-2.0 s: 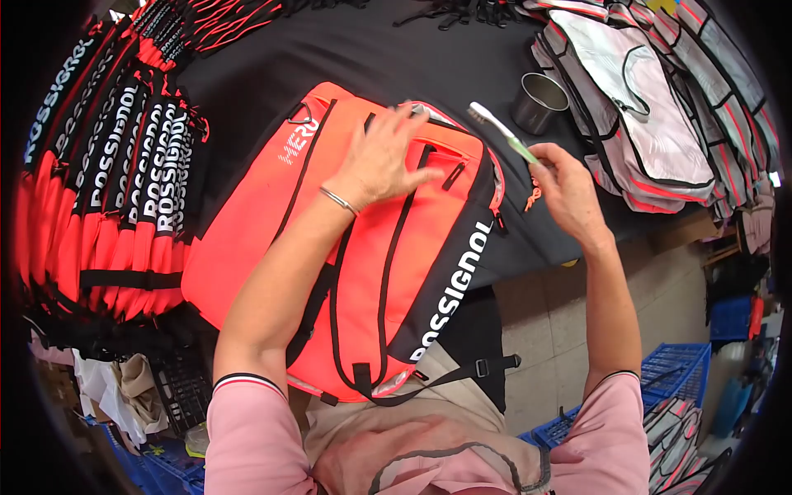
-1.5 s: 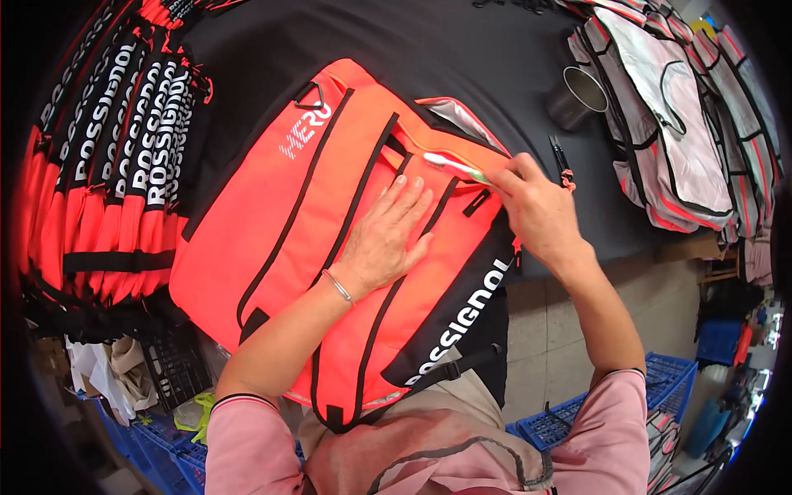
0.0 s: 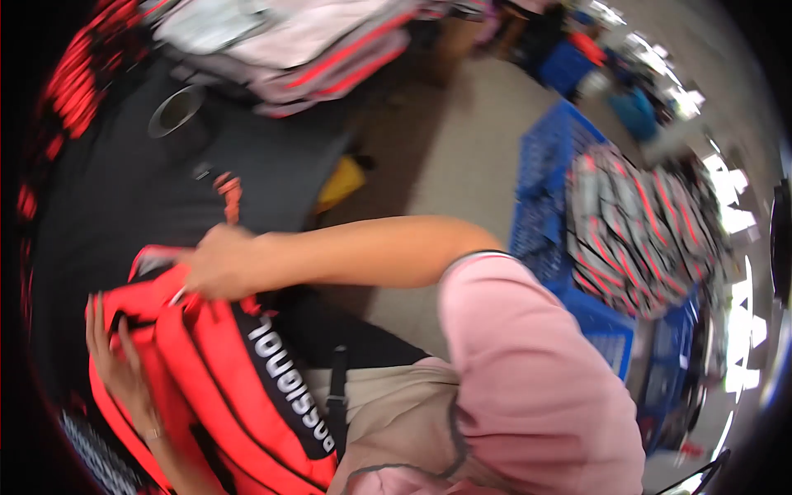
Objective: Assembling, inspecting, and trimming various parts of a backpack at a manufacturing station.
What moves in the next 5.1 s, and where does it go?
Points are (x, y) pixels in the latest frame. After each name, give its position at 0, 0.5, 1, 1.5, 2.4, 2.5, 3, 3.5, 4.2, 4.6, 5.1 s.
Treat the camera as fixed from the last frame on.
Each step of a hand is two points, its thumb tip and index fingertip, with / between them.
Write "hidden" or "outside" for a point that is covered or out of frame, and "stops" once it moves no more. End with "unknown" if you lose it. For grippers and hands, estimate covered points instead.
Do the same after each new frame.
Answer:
orange Rossignol backpack: (217, 377) (206, 386) (209, 395) (204, 395) (203, 395) (204, 397) (204, 394) (215, 396) (215, 412) (205, 409) (220, 378)
white and green toothbrush: (181, 295) (195, 274) (141, 313) (138, 312) (150, 307) (160, 299) (135, 313) (172, 286) (272, 285) (187, 208) (207, 207)
left hand: (118, 318)/(96, 292) (169, 339)/(134, 310) (186, 364)/(156, 340) (186, 362)/(156, 339) (186, 363)/(157, 340) (187, 365)/(158, 340) (186, 360)/(156, 337) (182, 360)/(155, 339) (177, 475)/(156, 469) (206, 482)/(183, 482) (261, 489)/(260, 464)
right hand: (216, 287)/(216, 279) (235, 253)/(224, 254) (165, 287)/(156, 289) (171, 281)/(162, 285) (178, 278)/(169, 279) (186, 273)/(177, 276) (164, 284)/(155, 290) (196, 252)/(196, 251) (295, 295)/(296, 284) (219, 246)/(224, 237) (227, 230)/(225, 196)

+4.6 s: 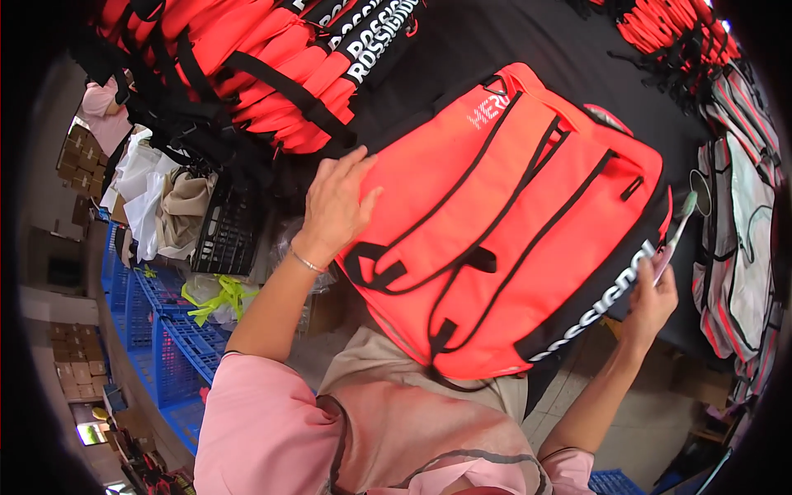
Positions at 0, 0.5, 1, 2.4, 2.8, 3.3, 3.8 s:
orange Rossignol backpack: (501, 225) (508, 234) (531, 242) (504, 226) (508, 220) (515, 226) (515, 244)
white and green toothbrush: (674, 238) (642, 224) (653, 226) (679, 241) (685, 266) (687, 276) (687, 276)
left hand: (375, 189)/(370, 156) (375, 262)/(396, 258) (446, 310)/(412, 279) (381, 282)/(370, 262) (392, 280)/(376, 247) (410, 231)/(369, 183) (412, 232)/(395, 188)
right hand: (639, 256)/(641, 258) (624, 242)/(643, 235) (635, 240)/(653, 235) (671, 262)/(675, 254) (674, 282)/(688, 272) (592, 323)/(600, 315) (628, 292)/(613, 287)

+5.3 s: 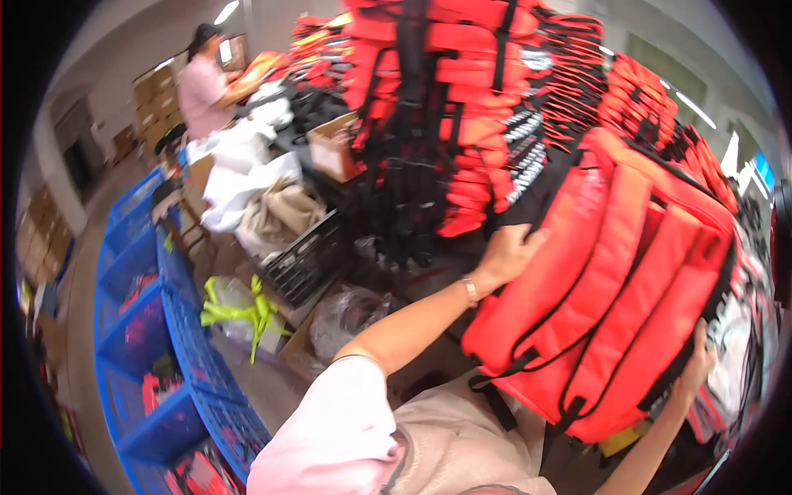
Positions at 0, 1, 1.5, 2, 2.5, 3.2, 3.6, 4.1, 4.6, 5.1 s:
orange Rossignol backpack: (606, 285) (565, 287) (564, 287) (568, 288) (566, 287) (579, 284) (575, 284) (570, 283) (571, 269) (575, 268)
left hand: (544, 231)/(527, 244) (493, 266)/(483, 247) (480, 267)/(475, 251) (480, 265)/(475, 250) (473, 264)/(468, 251) (502, 248)/(497, 238) (497, 249)/(487, 245) (490, 256)/(479, 259) (494, 261)/(483, 262) (500, 261)/(485, 263)
right hand: (700, 322)/(696, 318) (612, 322)/(621, 320) (609, 327)/(617, 323) (608, 327)/(616, 322) (602, 325)/(614, 320) (608, 337)/(618, 327) (592, 365)/(606, 354) (587, 354)/(600, 345) (602, 322)/(621, 320) (609, 311)/(624, 314)

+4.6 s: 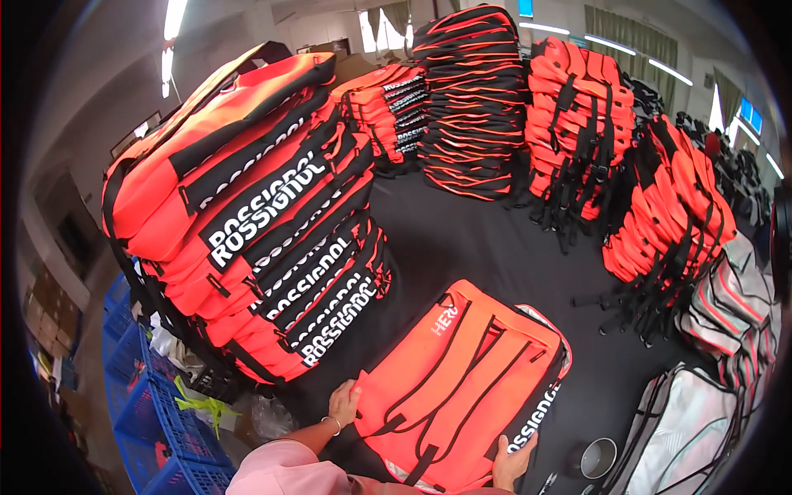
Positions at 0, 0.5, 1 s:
left hand: (358, 388)/(356, 384) (370, 385)/(363, 381) (396, 362)/(402, 337)
right hand: (503, 441)/(538, 433) (509, 433)/(542, 427) (551, 410)/(562, 397)

